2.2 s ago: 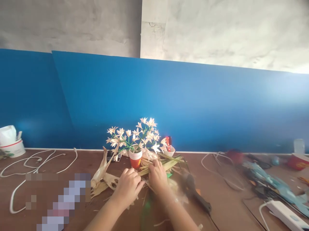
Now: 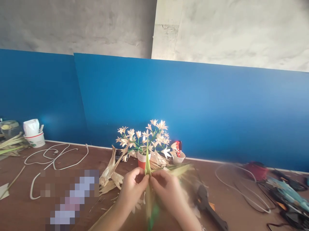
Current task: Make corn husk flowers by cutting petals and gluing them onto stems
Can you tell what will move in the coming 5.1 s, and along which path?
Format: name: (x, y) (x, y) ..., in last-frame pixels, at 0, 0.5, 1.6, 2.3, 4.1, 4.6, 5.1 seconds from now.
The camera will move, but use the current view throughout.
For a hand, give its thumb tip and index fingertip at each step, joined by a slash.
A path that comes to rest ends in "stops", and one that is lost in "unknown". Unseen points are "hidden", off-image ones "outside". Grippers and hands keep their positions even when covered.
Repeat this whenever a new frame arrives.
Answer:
long green corn husk: (148, 177) (150, 180) (181, 169) (176, 173) stops
thin corn husk strip: hidden hidden (133, 171) (149, 186) (144, 191) stops
left hand: (150, 175)/(149, 179) (148, 175)/(149, 181) (134, 167)/(135, 168) (151, 185)/(152, 191) (146, 193)/(146, 199) (146, 193)/(143, 196) (143, 194)/(141, 199)
right hand: (152, 179)/(149, 179) (154, 182)/(150, 181) (176, 169)/(175, 168) (156, 182)/(156, 191) (146, 186)/(147, 194) (143, 189)/(146, 194) (143, 190)/(145, 195)

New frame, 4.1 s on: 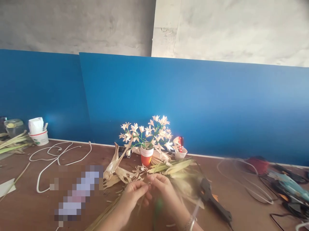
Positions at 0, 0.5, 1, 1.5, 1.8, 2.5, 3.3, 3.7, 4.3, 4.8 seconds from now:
thin corn husk strip: (148, 182) (148, 186) (147, 184) (147, 183) (146, 183) (165, 179) (148, 177) (146, 180) (150, 181) (143, 182)
left hand: (151, 184)/(150, 191) (151, 184)/(148, 188) (148, 185)/(146, 190) (143, 186)/(145, 190) (140, 186)/(142, 193) (114, 168)/(115, 169) (145, 182)/(144, 178) (149, 180)/(147, 193) (148, 184)/(150, 196) (145, 178)/(143, 187)
right hand: (151, 177)/(151, 186) (147, 180)/(151, 186) (148, 181)/(150, 186) (147, 186)/(150, 189) (148, 188)/(150, 190) (164, 175)/(166, 180) (150, 176)/(153, 181) (147, 180)/(147, 187) (151, 175)/(154, 181) (147, 187)/(141, 182)

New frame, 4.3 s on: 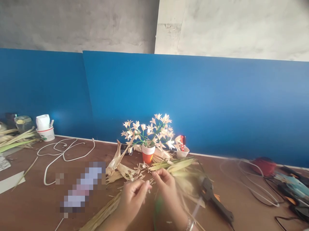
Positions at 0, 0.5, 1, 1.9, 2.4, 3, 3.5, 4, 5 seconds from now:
thin corn husk strip: (151, 178) (144, 179) (145, 180) (144, 179) (145, 180) (149, 182) (146, 179) (145, 179) (145, 174)
left hand: (148, 181)/(150, 193) (146, 175)/(144, 184) (145, 176)/(142, 184) (146, 175)/(145, 183) (145, 184)/(146, 186) (146, 184)/(153, 185) (145, 181)/(146, 178) (144, 181)/(147, 184) (141, 179)/(140, 182)
right hand: (152, 172)/(155, 179) (148, 184)/(142, 179) (148, 185)/(145, 189) (149, 185)/(143, 185) (148, 182)/(147, 188) (148, 181)/(151, 187) (149, 185)/(148, 187) (145, 178)/(147, 186) (155, 177)/(150, 176)

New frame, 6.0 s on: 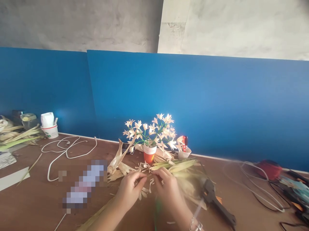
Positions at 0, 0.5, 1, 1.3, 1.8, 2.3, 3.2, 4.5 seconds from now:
thin corn husk strip: (149, 175) (147, 173) (146, 173) (147, 176) (150, 177) (151, 173) (152, 182) (164, 179)
left hand: (144, 177)/(147, 180) (145, 173)/(147, 180) (146, 172)/(148, 178) (147, 175)/(148, 186) (148, 180)/(150, 184) (149, 177)/(152, 173) (152, 183)/(152, 191) (166, 178)/(164, 185)
right hand: (156, 176)/(151, 177) (152, 177)/(150, 180) (152, 178)/(149, 177) (152, 178)/(147, 182) (154, 175)/(154, 181) (155, 175)/(156, 182) (151, 176)/(155, 183) (165, 171)/(166, 179)

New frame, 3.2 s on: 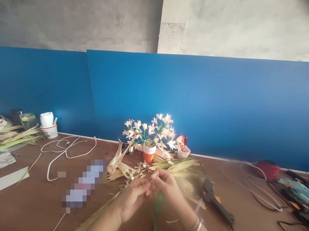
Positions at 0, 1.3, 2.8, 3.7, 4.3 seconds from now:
thin corn husk strip: (152, 182) (163, 178) (165, 179) (160, 178) (156, 178)
left hand: (152, 183)/(151, 191) (165, 178)/(163, 185) (163, 187)/(163, 185) (157, 183)/(160, 188) (155, 178)/(157, 187)
right hand: (150, 175)/(154, 182) (164, 171)/(166, 179) (167, 173)/(173, 179) (161, 171)/(166, 179) (220, 208)/(213, 199)

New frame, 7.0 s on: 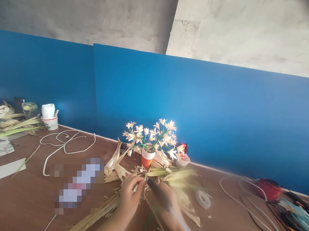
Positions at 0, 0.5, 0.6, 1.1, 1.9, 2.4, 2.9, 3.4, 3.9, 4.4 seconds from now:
black hot glue gun: (159, 193) (159, 193) (159, 193) (160, 193) (207, 205) (204, 210) stops
thin corn husk strip: (146, 177) (146, 177) (146, 177) (146, 176) (137, 165) (135, 165) (137, 166) (142, 175) (143, 176) (145, 178)
small pale husk petal: hidden hidden hidden hidden hidden (140, 189) (141, 181) (145, 174) stops
left hand: (143, 179)/(145, 185) (143, 180)/(145, 185) (143, 180)/(145, 186) (143, 180)/(145, 184) (134, 173)/(135, 173) (132, 172)/(134, 172) (134, 173)/(137, 175) (140, 178)/(142, 181) (141, 181)/(143, 185) (142, 182)/(144, 187)
right hand: (152, 193)/(149, 188) (152, 194)/(149, 186) (152, 193)/(149, 187) (153, 192)/(150, 188) (210, 218)/(202, 200) (145, 191)/(143, 194) (144, 184)/(141, 190) (149, 175)/(146, 177) (151, 176)/(148, 177) (151, 177)/(148, 175)

